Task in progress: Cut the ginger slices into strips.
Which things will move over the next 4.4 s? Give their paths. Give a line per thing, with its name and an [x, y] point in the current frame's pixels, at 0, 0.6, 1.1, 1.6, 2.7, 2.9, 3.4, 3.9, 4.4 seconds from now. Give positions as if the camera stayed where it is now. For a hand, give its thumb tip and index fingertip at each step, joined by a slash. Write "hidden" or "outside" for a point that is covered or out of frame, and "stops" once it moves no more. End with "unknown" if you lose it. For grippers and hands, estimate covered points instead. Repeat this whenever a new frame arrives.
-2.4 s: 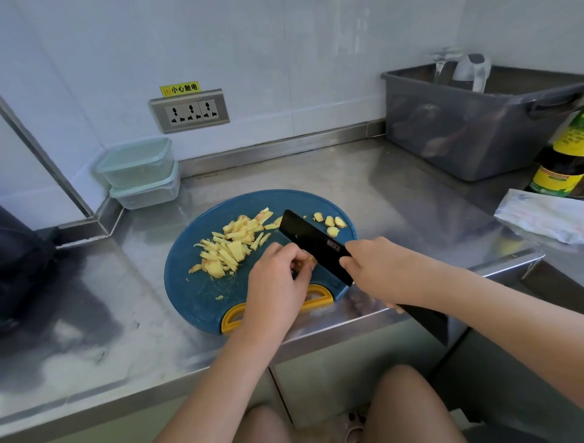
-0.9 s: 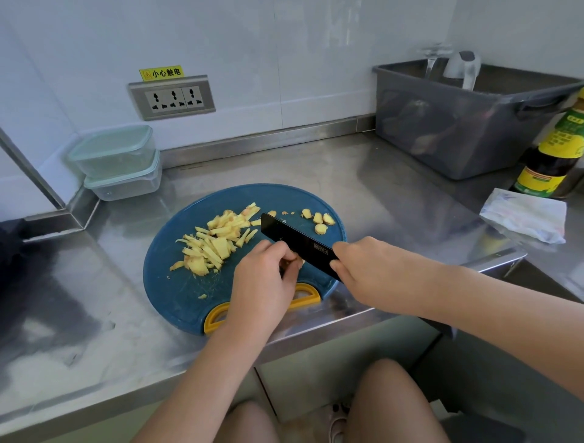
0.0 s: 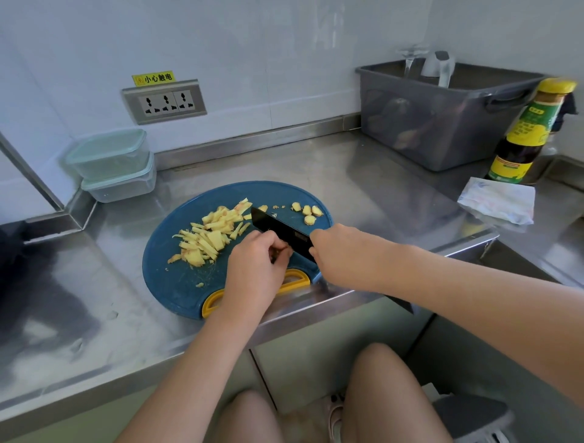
black kitchen knife: [294, 238] [317, 254] [313, 251] [315, 243] [291, 242] [292, 244] [312, 257] [320, 265] [348, 268]
right hand: [315, 253]/[323, 255] [347, 271]/[352, 271] [339, 268]/[342, 267] [336, 259]/[341, 263] [321, 261]/[321, 260] [320, 267]/[321, 263] [342, 282]/[338, 272] [354, 286]/[354, 286] [373, 282]/[391, 286]

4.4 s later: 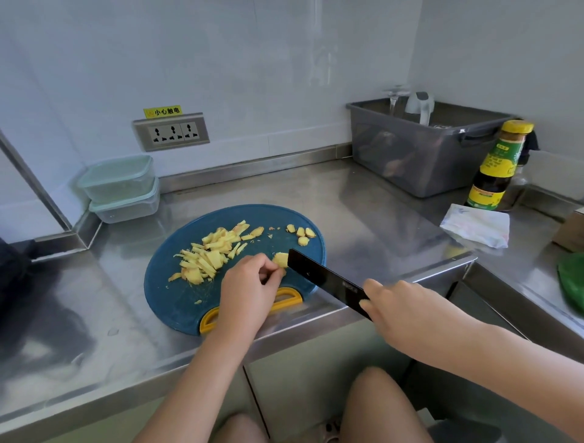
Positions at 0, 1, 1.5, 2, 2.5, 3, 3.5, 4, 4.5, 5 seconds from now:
black kitchen knife: [336, 286] [295, 266] [290, 263] [298, 264] [291, 269] [286, 268] [286, 267] [286, 272] [308, 271] [298, 270]
stack of ginger slices: [280, 260] [276, 264] [276, 268] [277, 269] stops
right hand: [358, 299]/[375, 303] [318, 283]/[322, 279] [313, 284]/[311, 276] [320, 284]/[325, 281] [319, 294]/[313, 278] [312, 294]/[306, 271] [312, 289]/[310, 280] [313, 296]/[306, 276] [328, 289]/[332, 289] [315, 288]/[319, 282]

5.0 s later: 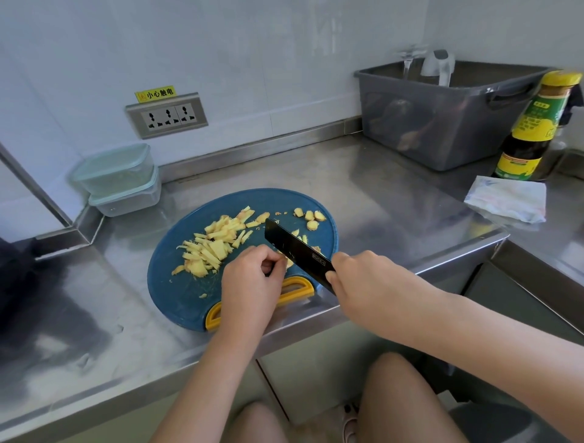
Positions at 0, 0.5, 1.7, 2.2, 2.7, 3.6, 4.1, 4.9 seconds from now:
black kitchen knife: [308, 258] [301, 260] [313, 269] [325, 255] [306, 263] [290, 261] [282, 254] [317, 265]
right hand: [328, 277]/[332, 270] [330, 287]/[325, 270] [335, 297]/[339, 290] [341, 263]/[363, 280] [323, 280]/[334, 273] [324, 296]/[315, 275] [307, 281]/[302, 267] [337, 281]/[350, 287]

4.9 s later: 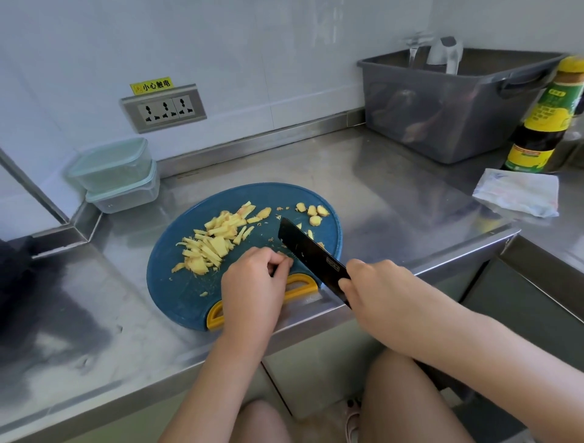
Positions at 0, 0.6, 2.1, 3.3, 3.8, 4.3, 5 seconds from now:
black kitchen knife: [321, 263] [311, 261] [318, 260] [307, 260] [308, 246] [358, 195] [345, 196]
stack of ginger slices: [287, 258] [286, 263] [284, 263] [282, 264] [287, 260] [319, 246] [244, 239]
left hand: [289, 258]/[287, 263] [285, 259]/[288, 262] [283, 262]/[289, 259] [288, 260]/[288, 257] [277, 256]/[277, 260] [340, 244]/[337, 216] [331, 259]/[336, 247]
right hand: [343, 280]/[356, 286] [332, 278]/[339, 272] [336, 267]/[342, 274] [325, 275]/[328, 262] [324, 250]/[340, 259] [376, 199]/[394, 216] [364, 202]/[383, 220]

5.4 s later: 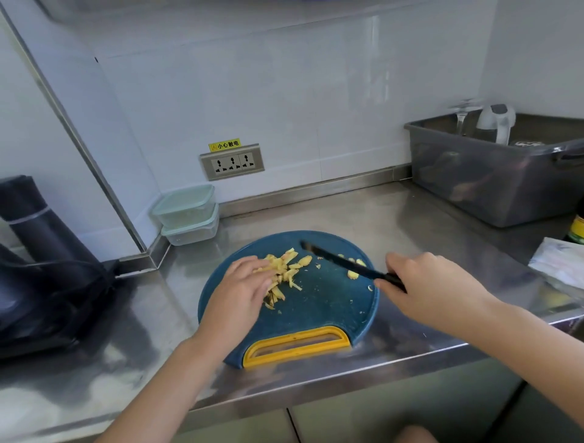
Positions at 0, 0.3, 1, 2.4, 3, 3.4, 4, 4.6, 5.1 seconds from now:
black kitchen knife: [354, 267] [341, 285] [342, 219] [324, 221] [323, 220] [322, 222] [322, 223] [323, 220] [325, 219]
large ginger slice: hidden hidden [288, 254] [288, 250] [323, 282] stops
partly cut ginger slice: hidden hidden hidden hidden hidden [270, 269] [265, 259] [265, 248] [266, 253]
left hand: [267, 279]/[275, 268] [306, 304]/[320, 251] [279, 252]/[281, 238] [297, 249]/[297, 245] [293, 256]/[289, 242] [271, 274]/[277, 263] [270, 259]/[274, 257] [262, 241]/[267, 241] [270, 258]/[269, 262]
right hand: [374, 274]/[399, 276] [345, 288]/[358, 269] [360, 227]/[385, 230] [341, 227]/[360, 230] stops

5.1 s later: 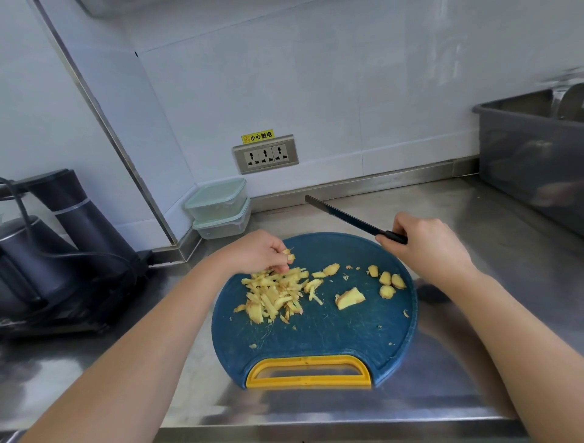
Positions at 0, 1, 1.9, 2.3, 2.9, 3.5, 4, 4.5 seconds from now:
small oval ginger slice: [331, 269] [331, 269] [331, 269] [331, 269] [333, 271] [341, 274] [352, 286] [352, 296]
left hand: [292, 263]/[291, 268] [263, 311]/[251, 316] [272, 290]/[278, 288] [285, 273]/[290, 268] [340, 273]/[341, 269] [352, 271]/[355, 267] [362, 277]/[363, 276] [360, 303]/[360, 287]

